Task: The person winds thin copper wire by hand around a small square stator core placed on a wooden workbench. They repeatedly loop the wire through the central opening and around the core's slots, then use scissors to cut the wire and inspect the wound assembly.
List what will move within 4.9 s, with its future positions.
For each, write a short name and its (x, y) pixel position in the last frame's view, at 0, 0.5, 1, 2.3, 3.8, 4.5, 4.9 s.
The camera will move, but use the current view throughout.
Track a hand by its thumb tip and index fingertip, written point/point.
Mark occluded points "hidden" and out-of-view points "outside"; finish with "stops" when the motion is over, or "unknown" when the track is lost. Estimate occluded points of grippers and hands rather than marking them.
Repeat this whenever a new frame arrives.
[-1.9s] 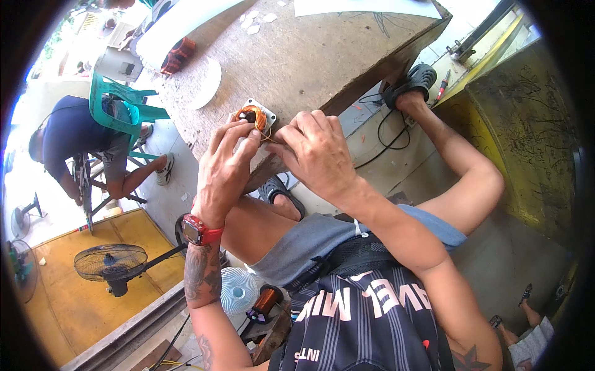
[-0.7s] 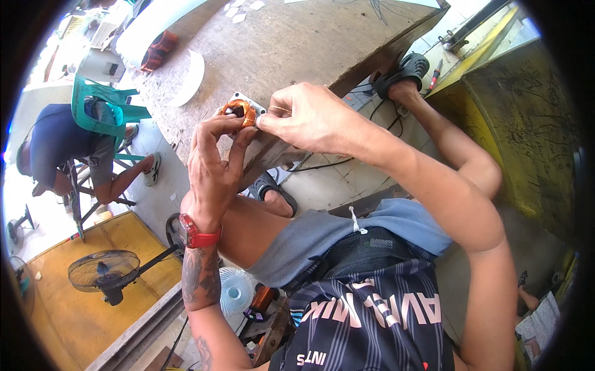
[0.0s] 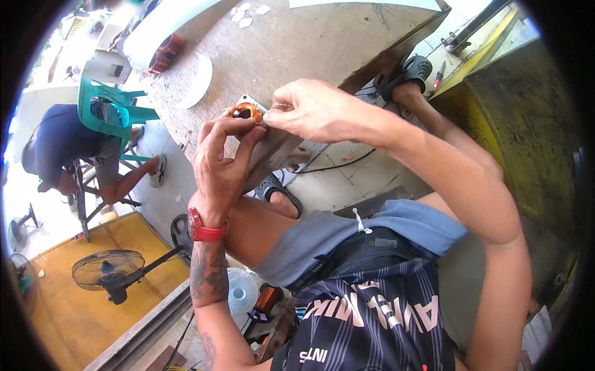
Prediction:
thin yellow-orange wire strand: (279, 105) (330, 115) (406, 140) (261, 136) (272, 136) (283, 126) (283, 126)
left hand: (258, 132)/(251, 121) (244, 139)/(245, 126) (245, 140)/(243, 136) (246, 144)/(248, 137) (244, 148)/(246, 139) (248, 146)/(240, 133) (254, 143)/(246, 126)
right hand: (263, 120)/(283, 123) (264, 151)/(257, 136) unknown

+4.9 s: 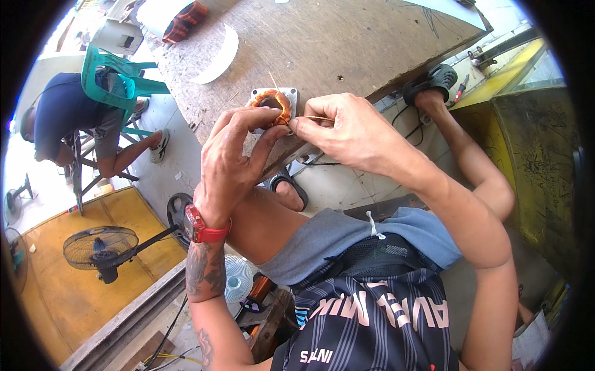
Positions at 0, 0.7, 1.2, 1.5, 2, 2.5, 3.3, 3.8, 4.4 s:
thin yellow-orange wire strand: (314, 118) (297, 129) (282, 138) (416, 92) (329, 105) (291, 121) (327, 135) (285, 133) (284, 123)
left hand: (279, 132)/(273, 112) (274, 131)/(275, 118) (260, 142)/(269, 129) (261, 134)/(266, 127) (267, 130)/(264, 127) (269, 134)/(275, 125) (268, 131)/(275, 124) (254, 143)/(274, 125) (266, 130)/(267, 117)
right hand: (296, 127)/(313, 136) (284, 118)/(308, 134) (300, 156)/(306, 146) (524, 104)/(513, 125) (364, 117)/(370, 111) (316, 120)/(322, 111) (379, 155)/(402, 98) (286, 152)/(300, 123) (297, 124)/(299, 119)

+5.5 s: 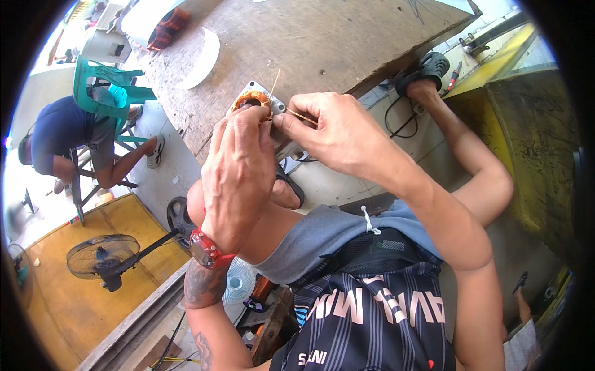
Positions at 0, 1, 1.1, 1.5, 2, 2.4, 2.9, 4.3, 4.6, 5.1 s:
square stator with copper windings: (255, 102) (258, 101) (258, 101) (247, 99) (248, 99) (242, 98) (240, 102) (245, 104) (230, 100) (245, 96)
thin yellow-orange wire strand: (299, 116) (296, 120) (299, 115) (288, 106) (281, 101) (278, 100) (325, 74) (265, 159) (245, 197) (275, 119)
left hand: (266, 128)/(259, 109) (263, 130)/(261, 98) (262, 129)/(263, 99) (247, 130)/(264, 110) (250, 123)/(251, 108) (240, 126)/(254, 109) (235, 128)/(245, 122) (247, 130)/(254, 120) (244, 124)/(253, 115) (248, 121)/(252, 111)
right hand: (280, 119)/(299, 128) (285, 124)/(300, 129) (287, 119)/(303, 121) (282, 116)/(288, 110) (284, 109)/(289, 99) (276, 112)/(270, 102) (417, 22)/outside (284, 109)/(273, 97) (250, 104)/(233, 84) (381, 176)/(391, 145)

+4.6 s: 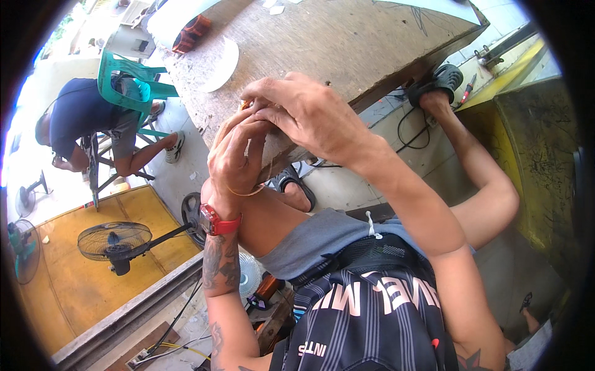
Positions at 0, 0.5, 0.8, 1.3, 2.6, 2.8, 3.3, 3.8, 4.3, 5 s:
square stator with copper windings: (246, 105) (260, 102) (260, 101) (261, 107) (261, 108) (262, 108) (259, 103) stops
thin yellow-orange wire strand: (253, 191) (285, 123) (277, 123) (276, 120) (286, 106) (279, 110) (283, 111) (324, 162) (295, 133) (292, 151)
left hand: (258, 127)/(266, 119) (261, 124)/(265, 115) (258, 123)/(265, 114) (262, 130)/(265, 119) (270, 127)/(254, 116) (270, 123)/(255, 111) (266, 128)/(268, 116) (261, 127)/(258, 121) (265, 126)/(261, 119) (261, 130)/(261, 120)
right hand: (263, 110)/(249, 91) (383, 183)/(393, 153) (274, 144)/(288, 126) (279, 112)/(290, 114) (283, 116)/(309, 124) (282, 106)/(307, 119) (287, 141)/(283, 127) (343, 101)/(349, 90) (308, 151)/(318, 144) (283, 121)/(281, 117)

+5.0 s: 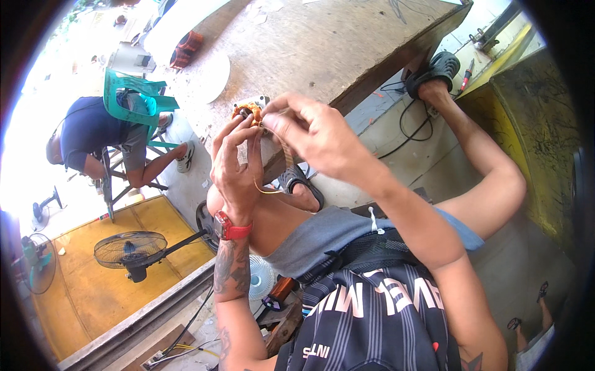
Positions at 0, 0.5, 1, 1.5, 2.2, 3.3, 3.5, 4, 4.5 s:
square stator with copper windings: (250, 112) (252, 113) (251, 113) (262, 118) (260, 117) (242, 112) (249, 106) (262, 107) (259, 110)
thin yellow-orange wire strand: (284, 153) (272, 114) (281, 131) (283, 127) (284, 122) (273, 109) (280, 118) (298, 139) (277, 140)
left hand: (256, 136)/(254, 127) (257, 134)/(258, 126) (257, 131)/(258, 123) (272, 137)/(261, 127) (272, 133)/(250, 122) (266, 122)/(265, 105) (266, 120)/(265, 111) (256, 109)/(251, 104) (275, 137)/(291, 147)
right hand: (272, 125)/(272, 121) (302, 98)/(307, 78) (292, 154)/(318, 144) (288, 130)/(301, 131) (287, 130)/(303, 136) (288, 142)/(287, 130) (286, 148)/(283, 137) (333, 179)/(339, 174) (297, 126)/(301, 114)

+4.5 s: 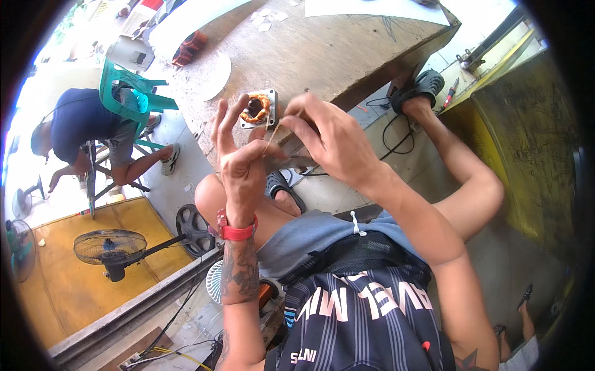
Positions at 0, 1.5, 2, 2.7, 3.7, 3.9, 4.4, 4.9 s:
square stator with copper windings: (258, 109) (271, 106) (267, 103) (256, 110) stops
thin yellow-orange wire strand: (271, 137) (287, 123) (291, 145) (300, 119) (224, 151) (222, 153) hidden hidden
blue-handled scissors: hidden hidden outside outside (278, 162) (283, 160) outside (332, 3)
left hand: (268, 136)/(283, 146) (269, 113)/(264, 109) (275, 121)/(262, 95) (250, 134)/(247, 130) (248, 135)/(236, 134) (245, 134)/(233, 134) (171, 162)/(177, 166) (269, 133)/(249, 98)
right hand: (291, 126)/(295, 116) (304, 132)/(310, 130) (330, 210)/(332, 190) outside (276, 183)/(292, 175) (280, 183)/(295, 175) (379, 10)/outside (264, 110)/(258, 94)

